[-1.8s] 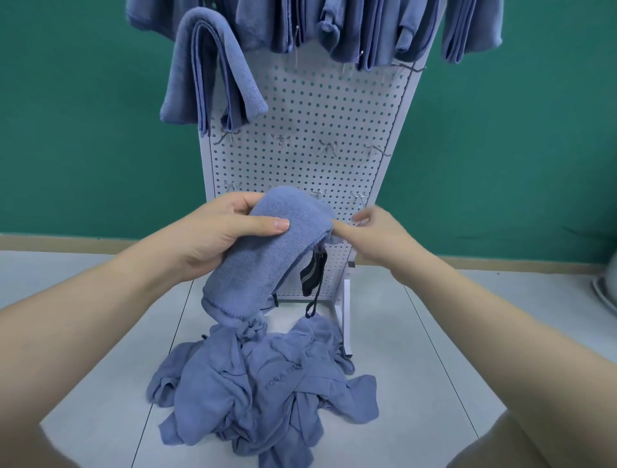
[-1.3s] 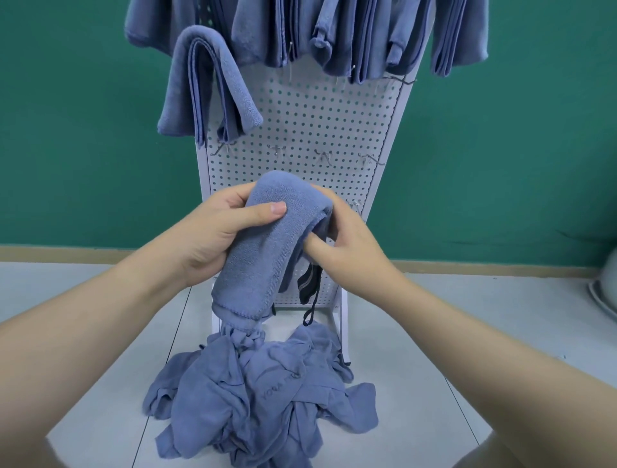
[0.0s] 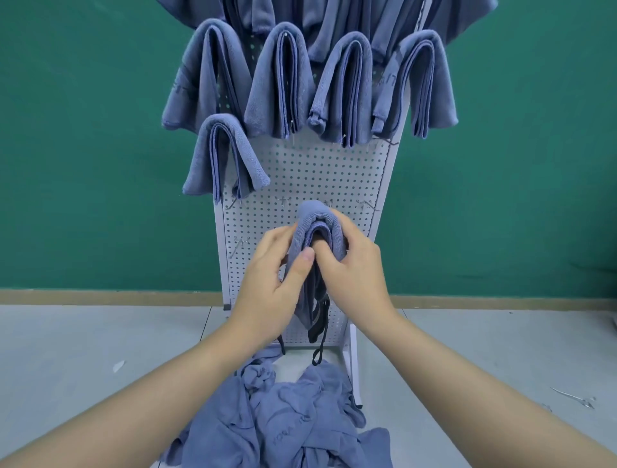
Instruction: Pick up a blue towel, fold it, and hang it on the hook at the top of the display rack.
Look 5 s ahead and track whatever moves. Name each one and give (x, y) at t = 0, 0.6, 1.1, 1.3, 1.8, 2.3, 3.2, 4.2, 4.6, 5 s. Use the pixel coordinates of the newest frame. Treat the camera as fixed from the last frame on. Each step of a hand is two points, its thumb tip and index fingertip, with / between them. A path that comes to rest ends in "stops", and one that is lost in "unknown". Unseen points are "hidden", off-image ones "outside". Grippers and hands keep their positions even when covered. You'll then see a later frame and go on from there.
blue towel: (314, 232) (289, 169) (291, 101) (293, 95) (291, 87) (289, 115) (284, 133) (286, 158) stops
left hand: (307, 249)/(313, 228) (282, 193)/(288, 175) (280, 116)/(295, 98) (281, 102)/(285, 113) (273, 95)/(277, 104) (276, 122)/(276, 131) (275, 151)/(288, 138) (262, 220)/(260, 203) (239, 339)/(242, 333) (252, 397)/(251, 375)
right hand: (320, 241)/(310, 211) (309, 184)/(295, 169) (311, 113)/(294, 97) (311, 105)/(297, 97) (312, 98)/(303, 103) (308, 129)/(305, 134) (295, 147)/(285, 146) (300, 219)/(303, 206) (304, 327)/(299, 320) (303, 390)/(300, 383)

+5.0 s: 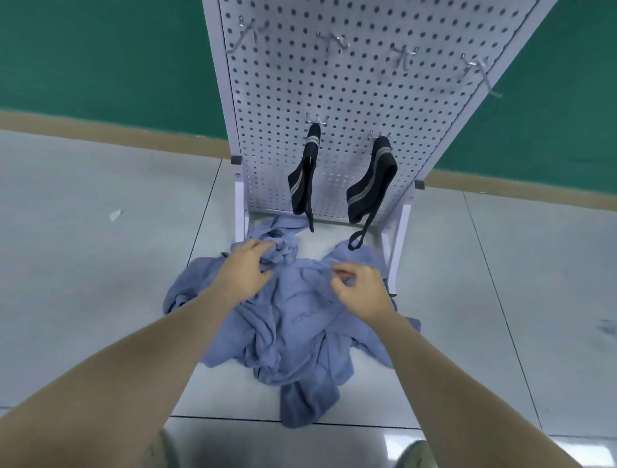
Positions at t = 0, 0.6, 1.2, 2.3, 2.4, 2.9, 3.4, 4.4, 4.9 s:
blue towel: (275, 253) (282, 249) (335, 227) (396, 200) (380, 193) (298, 248) (329, 241) (340, 215) (381, 183)
left hand: (269, 272)/(269, 248) (278, 247)/(282, 247) (281, 8)/(287, 71) (404, 172)/(370, 149) (396, 133)/(355, 112) (364, 68)/(340, 50) (344, 137)/(305, 50) (358, 19)/(372, 31) (309, 30)/(328, 4)
right hand: (334, 278)/(330, 268) (279, 276)/(298, 239) (354, 144)/(432, 169) (522, 10)/outside (504, 16)/(558, 89) (347, 162)/(410, 166) (509, 65)/(523, 97) (393, 149)/(397, 183) outside/(510, 45)

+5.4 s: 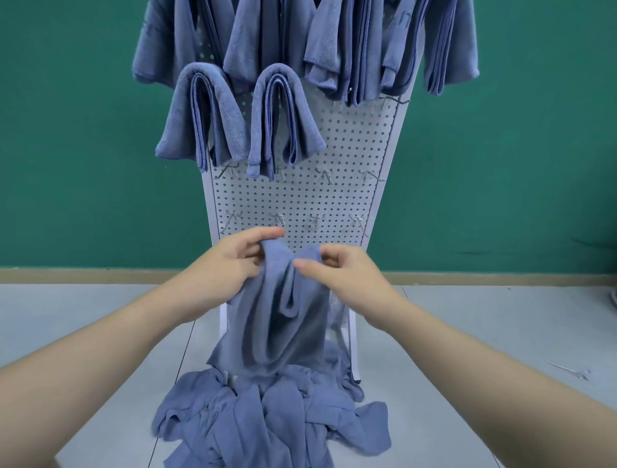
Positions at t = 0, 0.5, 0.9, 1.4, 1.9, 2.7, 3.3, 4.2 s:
blue towel: (278, 314) (293, 338) (297, 311) (285, 322) (287, 308) (296, 321) (290, 319) (291, 293)
left hand: (246, 271)/(284, 236) (281, 270)/(282, 241) (293, 265)/(297, 285) (292, 256)/(305, 269) (280, 259)/(282, 248) (293, 258)/(267, 293) (290, 257)/(282, 278) (209, 227)/(197, 257)
right hand: (294, 260)/(317, 276) (296, 273)/(324, 281) (309, 249)/(321, 267) (306, 249)/(304, 258) (299, 252)/(302, 262) (293, 252)/(312, 272) (297, 252)/(307, 276) (364, 226)/(371, 246)

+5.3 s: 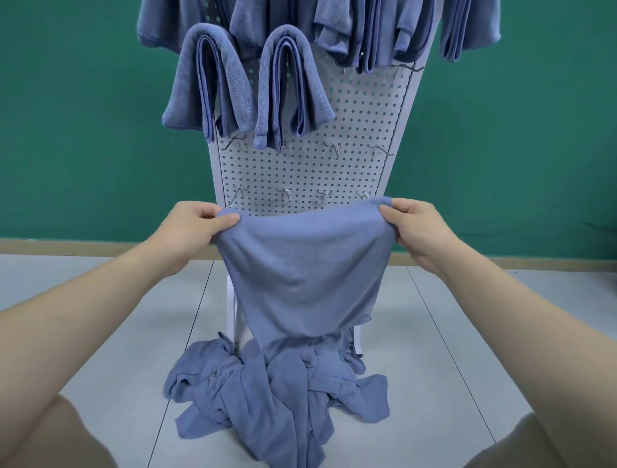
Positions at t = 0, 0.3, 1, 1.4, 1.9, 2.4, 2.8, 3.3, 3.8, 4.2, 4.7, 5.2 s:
blue towel: (305, 272) (300, 264) (301, 257) (301, 256) (298, 248) (294, 247) (293, 248) (295, 234) (291, 251) (303, 225) (303, 242) (300, 263)
left hand: (234, 218)/(236, 227) (225, 196)/(226, 217) (220, 188)/(224, 215) (234, 209)/(240, 202) (219, 181)/(229, 198) (218, 184)/(230, 190) (214, 173)/(222, 196) (214, 183)/(223, 182) (208, 179)/(220, 178) (216, 185)/(215, 175) (210, 174)/(209, 175) (225, 223)/(219, 221)
right hand: (381, 209)/(370, 218) (382, 194)/(384, 221) (380, 187)/(381, 216) (381, 201)/(372, 203) (382, 178)/(383, 199) (379, 192)/(371, 205) (383, 188)/(377, 202) (389, 185)/(376, 208) (385, 185)/(377, 194) (390, 185)/(388, 190) (391, 187)/(390, 190) (378, 225)/(379, 228)

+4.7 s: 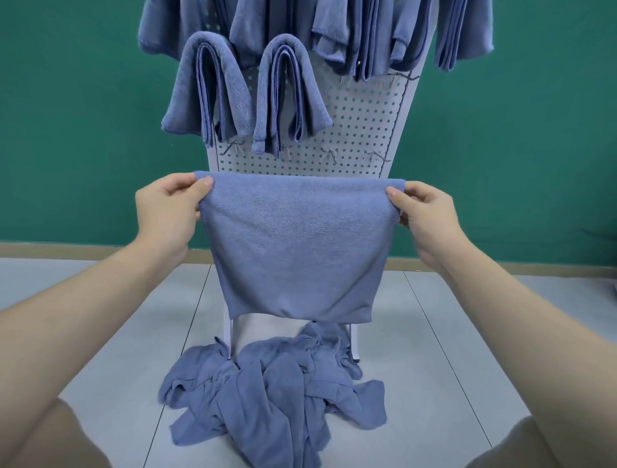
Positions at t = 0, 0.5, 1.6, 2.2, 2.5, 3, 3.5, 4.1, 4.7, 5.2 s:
blue towel: (300, 246) (297, 267) (288, 299) (290, 300) (292, 299) (288, 303) (302, 289) (284, 271) (311, 271) (310, 273)
left hand: (208, 179)/(207, 179) (222, 227)/(217, 225) (288, 239)/(290, 241) (294, 233)/(299, 230) (288, 235)/(305, 227) (293, 231)/(293, 229) (289, 251)/(288, 252) (266, 215)/(271, 201) (272, 226)/(243, 240) (285, 226)/(260, 234)
right hand: (388, 192)/(386, 195) (374, 230)/(376, 233) (295, 239)/(294, 243) (299, 232)/(294, 236) (303, 230)/(294, 234) (298, 225)/(290, 233) (315, 210)/(309, 229) (338, 201)/(335, 225) (350, 196)/(355, 214) (363, 209)/(362, 232)

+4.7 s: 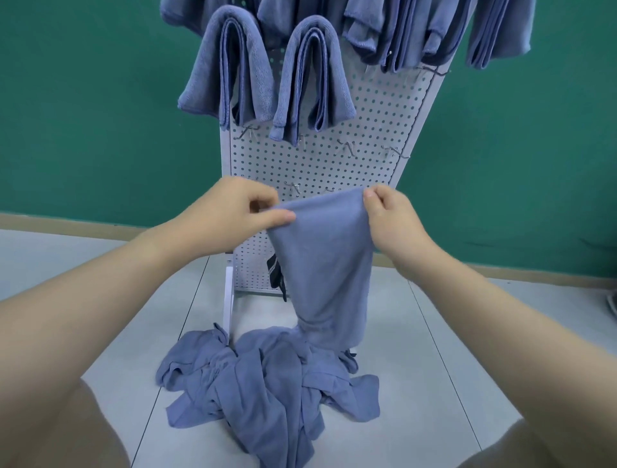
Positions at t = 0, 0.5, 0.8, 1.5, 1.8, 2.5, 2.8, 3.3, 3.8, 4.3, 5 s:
blue towel: (326, 265) (324, 267) (348, 273) (337, 248) (330, 262) (299, 259) (302, 268) (311, 267) (315, 267) (333, 268) (329, 269)
left hand: (289, 217)/(259, 229) (302, 218)/(277, 224) (305, 215)/(284, 227) (317, 187)/(298, 182) (295, 200)/(300, 201) (302, 192)/(292, 196) (308, 196)/(291, 210) (312, 199)/(286, 213) (318, 198)/(285, 216) (326, 210)/(306, 223) (333, 211)/(339, 208)
right hand: (369, 191)/(375, 211) (381, 205)/(379, 229) (392, 191)/(392, 215) (365, 172)/(387, 213) (335, 198)/(337, 212) (329, 193)/(333, 228) (325, 206)/(353, 233) (341, 202)/(367, 231) (329, 204)/(348, 231) (342, 204)/(358, 234) (341, 200)/(334, 221)

